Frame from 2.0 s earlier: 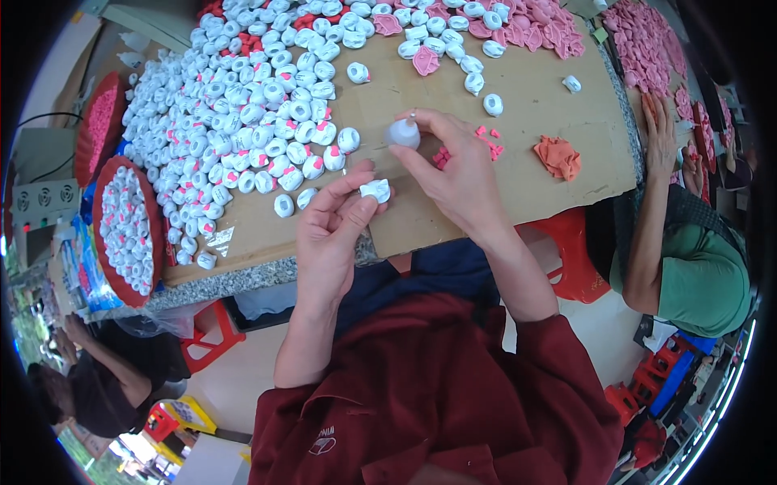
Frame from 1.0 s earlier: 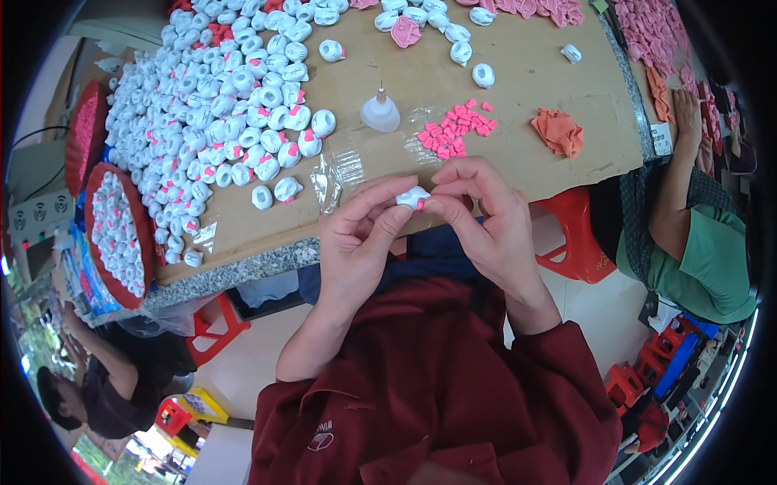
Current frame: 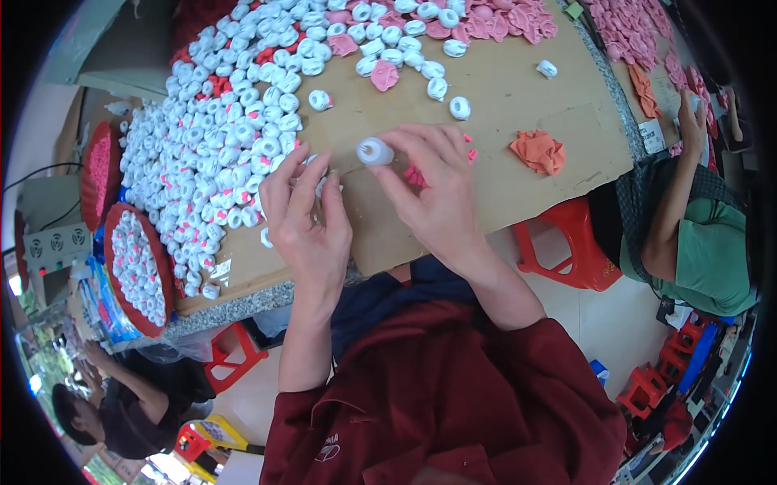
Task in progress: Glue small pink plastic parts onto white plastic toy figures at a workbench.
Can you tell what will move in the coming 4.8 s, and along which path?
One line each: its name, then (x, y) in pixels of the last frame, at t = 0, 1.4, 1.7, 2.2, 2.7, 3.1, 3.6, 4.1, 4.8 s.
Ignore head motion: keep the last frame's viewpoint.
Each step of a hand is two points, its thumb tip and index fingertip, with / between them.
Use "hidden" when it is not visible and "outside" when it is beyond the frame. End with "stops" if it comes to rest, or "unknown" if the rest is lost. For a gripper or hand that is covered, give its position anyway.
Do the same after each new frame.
translucent glue bottle: (375, 152) (478, 233) (476, 234) (373, 180) (379, 182) stops
white toy figure: (460, 108) (374, 213) (370, 213) (361, 244) (383, 238) (395, 234) (399, 239) (405, 244) (379, 242)
small pink plastic part: hidden hidden hidden hidden hidden (428, 216) (413, 238) (416, 247) hidden
left hand: (336, 177)/(331, 153) (372, 221)/(372, 195) (369, 223)/(367, 196) (360, 254)/(356, 229) (378, 250)/(374, 223) (394, 248)/(383, 221) (397, 250)/(392, 225) (399, 251)/(400, 229) (387, 251)/(381, 226)
right hand: (394, 169)/(398, 137) (457, 252)/(463, 221) (455, 253)/(462, 221) (378, 192)/(376, 165) (462, 195)/(464, 187) (443, 224)/(441, 210) (421, 245)/(422, 230) (418, 249)/(416, 232) (402, 244)/(402, 234)

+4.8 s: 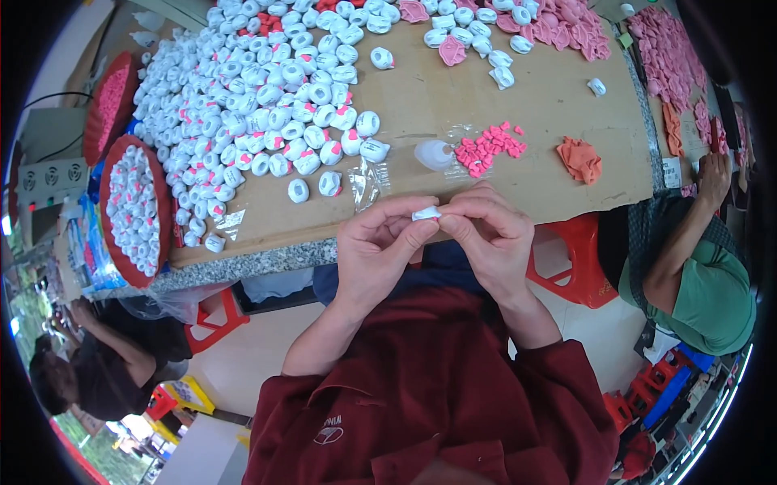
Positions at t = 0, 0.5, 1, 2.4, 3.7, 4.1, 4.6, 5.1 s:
translucent glue bottle: (433, 154) (464, 160) (551, 205) (496, 197) (416, 170) stops
white toy figure: (501, 78) (501, 78) (462, 127) (392, 201) (427, 219) (424, 225) (428, 211) (422, 220)
left hand: (429, 225)/(427, 199) (435, 78)/(439, 56) (462, 133)/(465, 107) (385, 213)/(387, 183) (413, 233)/(415, 207) (411, 239)/(409, 214) (425, 225)/(418, 199) (419, 232)/(411, 207)
right hand: (445, 221)/(447, 210) (457, 175)/(474, 143) (536, 213)/(554, 178) (476, 212)/(488, 175) (492, 173)/(495, 163) (474, 180)/(476, 169) (490, 191)/(487, 182) (469, 219)/(468, 207)

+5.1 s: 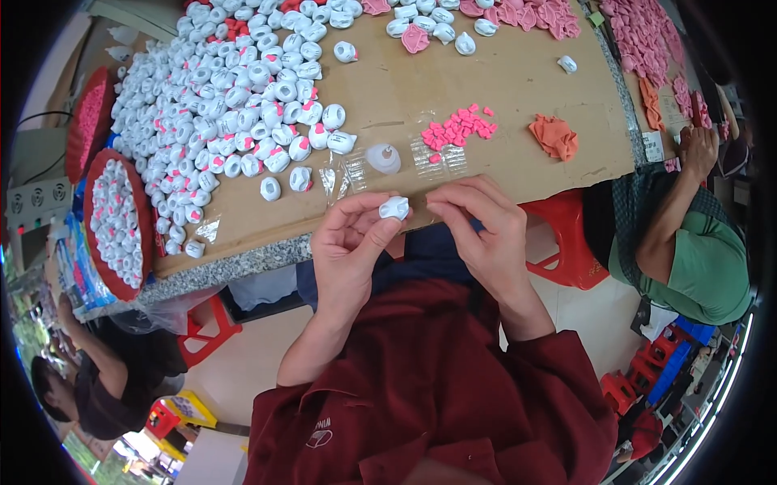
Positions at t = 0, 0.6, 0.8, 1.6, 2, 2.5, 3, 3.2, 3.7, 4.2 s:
translucent glue bottle: (382, 158) (382, 158) (382, 158) (382, 158) (428, 160) (519, 187) (496, 186) (504, 185) (504, 185) (491, 182)
white toy figure: (393, 209) (404, 212) (402, 212) (337, 194) hidden hidden hidden hidden hidden hidden
white toy figure: (397, 27) (397, 27) (397, 27) (397, 27) (397, 27) (393, 133) (397, 155) (394, 152) (395, 158) (373, 180)
left hand: (392, 221)/(382, 196) (407, 223)/(393, 198) (405, 225)/(393, 201) (347, 197)/(335, 177) (376, 46)/(380, 30) (395, 146)/(395, 112) (399, 174)/(398, 137) (396, 171)/(395, 135) (397, 175)/(396, 138) (371, 197)/(371, 162)
right hand: (442, 204)/(440, 192) (434, 209)/(429, 201) (432, 218)/(424, 204) (414, 200)/(419, 178) (423, 177)/(434, 144) (499, 197)/(503, 162) (481, 196)/(480, 165) (488, 195)/(485, 165) (489, 194)/(484, 167) (468, 197)/(479, 159)

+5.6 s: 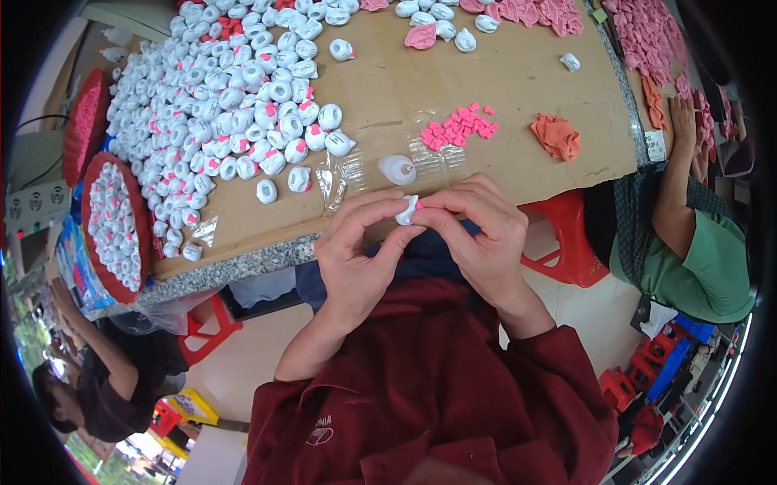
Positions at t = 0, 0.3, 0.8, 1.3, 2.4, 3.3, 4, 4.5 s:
translucent glue bottle: (397, 169) (397, 169) (397, 169) (397, 169) (489, 213) (474, 212) (394, 162) (394, 162)
white toy figure: (407, 210) (413, 217) (399, 220) (265, 136) hidden hidden hidden hidden
white toy figure: (465, 40) (465, 40) (465, 40) (465, 40) (375, 189) (376, 187) (372, 217) (383, 218)
small pink plastic part: (419, 206) (416, 213) (411, 224) (276, 135) hidden hidden hidden hidden
left hand: (409, 228)/(399, 201) (410, 233)/(409, 207) (407, 234)/(403, 205) (283, 142)/(265, 125) (381, 206)/(375, 169) (381, 204)/(376, 170) (371, 234)/(361, 203) (382, 230)/(375, 203)
right hand: (430, 213)/(432, 204) (431, 215)/(432, 200) (420, 218)/(422, 215) (407, 183)/(420, 149) (470, 229)/(479, 191) (468, 221)/(466, 194) (425, 185)/(441, 150) (468, 161)/(476, 151)

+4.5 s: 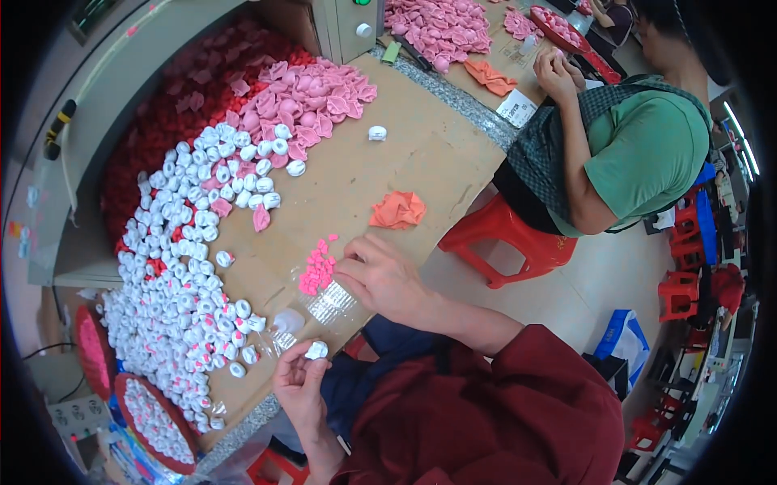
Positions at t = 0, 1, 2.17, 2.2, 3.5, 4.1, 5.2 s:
translucent glue bottle: (288, 321) (288, 321) (288, 321) (288, 321) (325, 290) (367, 272) (359, 322)
white toy figure: (316, 350) (331, 336) (324, 339) (324, 339) hidden hidden hidden
white toy figure: hidden hidden hidden hidden hidden (277, 219) (284, 350)
small pink plastic part: hidden (344, 322) (333, 335) (333, 336) hidden hidden hidden
left hand: (318, 359)/(303, 344) (341, 346)/(322, 328) (333, 348)/(320, 332) (333, 347)/(319, 331) (260, 221)/(252, 204) (277, 220)/(269, 212) (284, 358)/(280, 334)
right hand: (342, 279)/(342, 268) (352, 323)/(344, 316) (341, 324)/(332, 315) (341, 326)/(332, 317) (330, 303)/(318, 276) (370, 282)/(363, 260) (358, 340)/(349, 307)

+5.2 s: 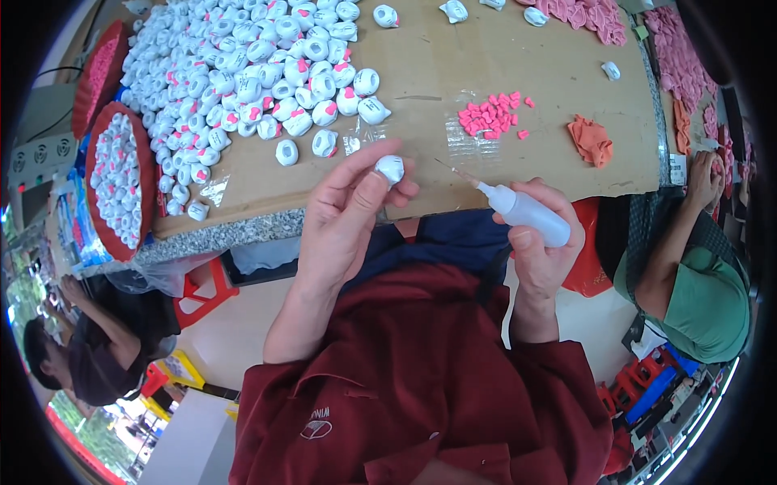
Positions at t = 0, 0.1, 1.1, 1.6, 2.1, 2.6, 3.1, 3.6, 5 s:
translucent glue bottle: (531, 215) (528, 217) (514, 210) (520, 206) (520, 205) (485, 165) (443, 145) stops
white toy figure: (388, 170) (393, 174) (408, 172) (406, 172) (411, 173) (403, 176) (416, 197) (439, 193) (442, 193)
small pink plastic part: (523, 135) (523, 135) (523, 135) (523, 135) (523, 135) (523, 135) (523, 135) (483, 198) (457, 199)
left hand: (384, 180)/(396, 148) (374, 171)/(394, 143) (402, 179)/(409, 151) (397, 177)/(407, 149) (401, 178)/(414, 153) (398, 184)/(406, 153) (409, 209)/(409, 174) (434, 205)/(437, 175) (435, 208)/(441, 176)
right hand: (498, 229)/(514, 187) (498, 231)/(514, 187) (487, 222)/(496, 185) (493, 217)/(501, 181) (494, 216)/(502, 180) (471, 181)/(486, 140) (534, 152)/(542, 137) (494, 199)/(500, 188) (473, 199)/(479, 196)

